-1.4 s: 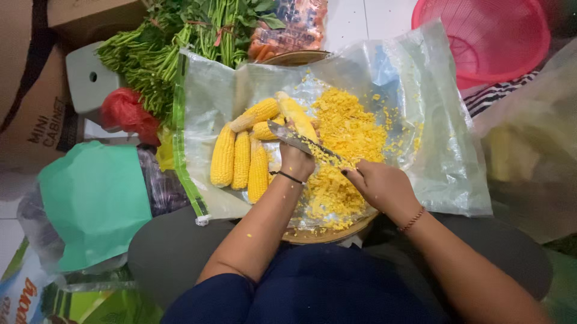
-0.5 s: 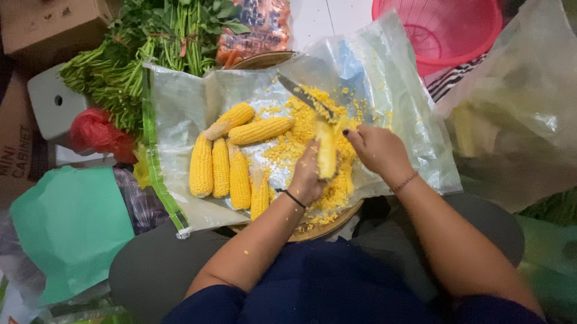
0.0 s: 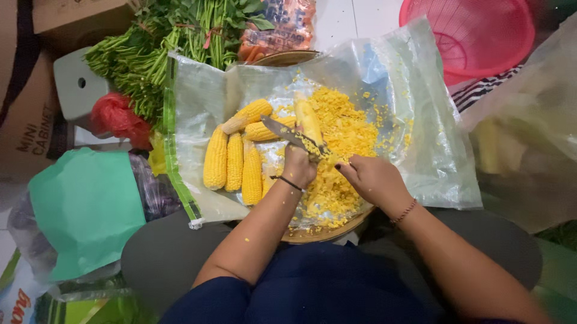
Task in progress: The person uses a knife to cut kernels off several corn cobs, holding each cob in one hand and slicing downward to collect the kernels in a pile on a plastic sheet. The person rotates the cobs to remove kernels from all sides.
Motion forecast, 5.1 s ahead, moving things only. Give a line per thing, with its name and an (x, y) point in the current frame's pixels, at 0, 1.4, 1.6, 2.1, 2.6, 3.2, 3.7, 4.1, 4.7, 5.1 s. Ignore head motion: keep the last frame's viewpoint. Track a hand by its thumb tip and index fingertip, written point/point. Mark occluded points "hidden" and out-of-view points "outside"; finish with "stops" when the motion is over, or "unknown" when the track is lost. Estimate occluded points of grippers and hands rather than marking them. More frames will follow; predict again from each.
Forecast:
kitchen knife: (299, 140) (313, 114) (317, 118) (323, 109) (330, 103) (316, 112) (330, 95) (299, 145) (296, 142) (301, 137)
partly shaved corn cob: (308, 124) (333, 139) (325, 131) (340, 144) (340, 146) (342, 142) (349, 154) (293, 114) (308, 124) (316, 121)
left hand: (300, 126)/(308, 125) (323, 134)/(337, 137) (314, 131)/(328, 135) (333, 140)/(348, 145) (332, 140)/(342, 141) (332, 136)/(344, 139) (342, 144)/(350, 150) (283, 111)/(296, 113) (296, 123)/(306, 124) (306, 128)/(316, 128)
right hand: (339, 166)/(357, 174) (350, 142)/(361, 149) (352, 146)/(369, 156) (357, 136)/(368, 142) (366, 133)/(385, 143) (351, 138)/(369, 147) (364, 128)/(379, 140) (338, 174)/(359, 180) (334, 169)/(354, 174) (343, 165)/(359, 167)

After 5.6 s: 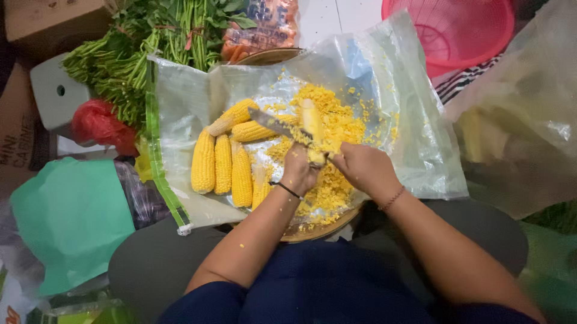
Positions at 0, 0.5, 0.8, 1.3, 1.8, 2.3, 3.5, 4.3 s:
kitchen knife: (288, 131) (302, 113) (317, 95) (283, 147) (283, 151) (292, 127) (300, 130) (318, 97)
partly shaved corn cob: (312, 131) (323, 138) (338, 146) (283, 119) (290, 125) (320, 138) (307, 129) (331, 146)
left hand: (305, 139)/(313, 136) (314, 136)/(324, 138) (329, 141)/(338, 140) (272, 116)/(284, 116) (280, 120)/(291, 121) (311, 138)/(321, 138) (297, 129)/(310, 133) (322, 139)/(335, 143)
right hand: (333, 156)/(347, 158) (341, 141)/(356, 149) (350, 129)/(365, 135) (327, 170)/(347, 174) (326, 172)/(345, 173) (332, 153)/(350, 157) (341, 155)/(357, 161) (356, 130)/(368, 137)

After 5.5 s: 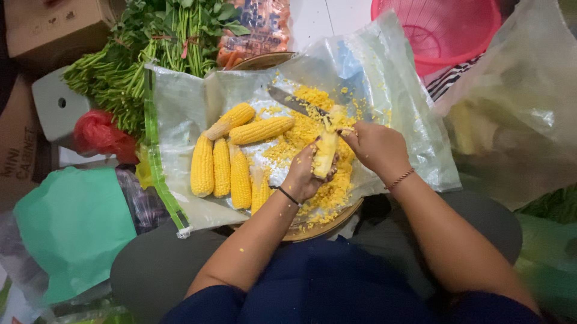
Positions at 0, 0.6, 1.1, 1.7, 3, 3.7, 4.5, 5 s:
kitchen knife: (305, 107) (305, 121) (287, 137) (285, 154) (294, 116) (299, 116) (297, 111) (286, 152)
partly shaved corn cob: (327, 145) (302, 145) (313, 131) (293, 123) (327, 144) (310, 137) (330, 149) (287, 122)
left hand: (316, 142)/(331, 147) (296, 133)/(305, 130) (298, 132)/(311, 135) (282, 120)/(300, 120) (314, 141)/(327, 146) (301, 130)/(313, 135) (318, 139)/(330, 144) (276, 122)/(290, 122)
right hand: (344, 134)/(360, 140) (342, 147)/(357, 156) (329, 160)/(348, 162) (327, 174)/(346, 175) (332, 142)/(351, 145) (339, 142)/(361, 147) (339, 140)/(353, 144) (330, 172)/(347, 175)

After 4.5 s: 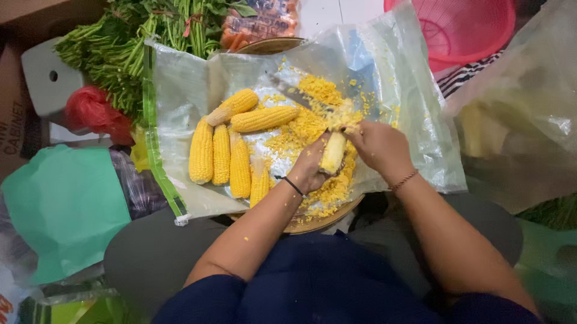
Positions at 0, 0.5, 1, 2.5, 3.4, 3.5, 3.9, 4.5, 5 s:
kitchen knife: (307, 101) (292, 142) (286, 143) (306, 110) (295, 132) (298, 127) (298, 122) (300, 113) (307, 122)
partly shaved corn cob: (336, 142) (294, 112) (307, 115) (325, 130) (307, 118) (315, 122) (322, 130) (325, 131) (278, 120)
left hand: (325, 130)/(336, 136) (283, 110)/(297, 112) (295, 115)/(306, 116) (312, 132)/(321, 130) (294, 120)/(308, 124) (303, 127)/(315, 130) (310, 133)/(323, 135) (317, 135)/(328, 136) (265, 116)/(277, 118)
right hand: (348, 134)/(361, 138) (337, 165)/(353, 169) (331, 165)/(355, 167) (343, 137)/(363, 144) (336, 157)/(357, 165) (337, 153)/(357, 159) (335, 143)/(354, 149) (339, 136)/(356, 141) (349, 145)/(365, 149)

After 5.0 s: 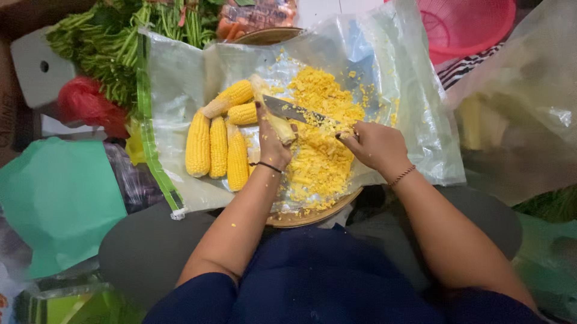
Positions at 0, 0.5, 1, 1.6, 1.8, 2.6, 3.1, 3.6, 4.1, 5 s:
kitchen knife: (303, 114) (299, 121) (298, 120) (244, 177) (234, 219) (281, 170) (366, 113) (336, 90) (317, 91) (270, 110)
partly shaved corn cob: (273, 112) (271, 101) (273, 96) (166, 175) (210, 153) hidden hidden hidden hidden hidden
short yellow corn cob: (255, 173) (255, 173) (255, 173) (255, 173) (255, 173) (255, 173) (255, 173) (266, 151) (254, 164) (257, 79)
left hand: (260, 108)/(273, 111) (289, 112)/(283, 105) (292, 114)/(284, 107) (180, 188)/(178, 187) (214, 170)/(206, 159) (277, 86)/(295, 94) (288, 123)/(279, 113) (272, 157)/(269, 152) (262, 178)/(250, 155) (245, 79)/(263, 81)
right hand: (345, 138)/(362, 142) (320, 144)/(330, 111) (313, 130)/(314, 102) (278, 207)/(285, 201) (276, 222)/(275, 219) (316, 189)/(319, 183) (401, 147)/(414, 140) (374, 128)/(387, 122) (351, 124)/(362, 116) (308, 135)/(318, 132)

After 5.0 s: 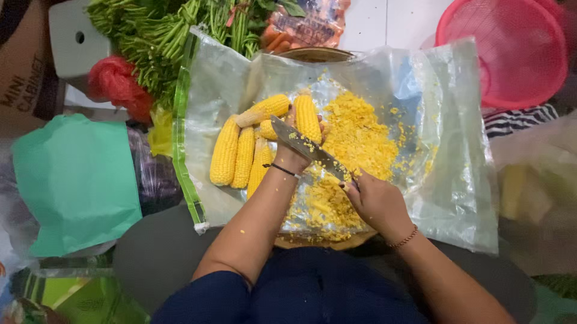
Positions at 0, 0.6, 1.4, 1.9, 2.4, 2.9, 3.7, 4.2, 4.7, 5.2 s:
kitchen knife: (312, 150) (309, 154) (310, 151) (315, 143) (324, 139) (330, 138) (340, 127) (312, 155) (307, 160) (311, 158)
short yellow corn cob: (307, 119) (328, 138) (338, 147) (345, 153) (348, 160) (346, 162) (348, 167) (315, 134) (316, 139) (330, 148)
left hand: (290, 108)/(308, 113) (312, 125)/(327, 129) (322, 135)/(337, 139) (331, 140)/(346, 144) (333, 145)/(345, 147) (331, 146)/(345, 150) (334, 144)/(350, 151) (298, 121)/(314, 123) (299, 126)/(315, 128) (312, 136)/(327, 140)
right hand: (348, 187)/(358, 184) (344, 189)/(359, 187) (346, 187)/(359, 188) (351, 183)/(364, 185) (360, 180)/(371, 183) (363, 177)/(372, 181) (371, 171)/(379, 177) (352, 192)/(362, 197) stops

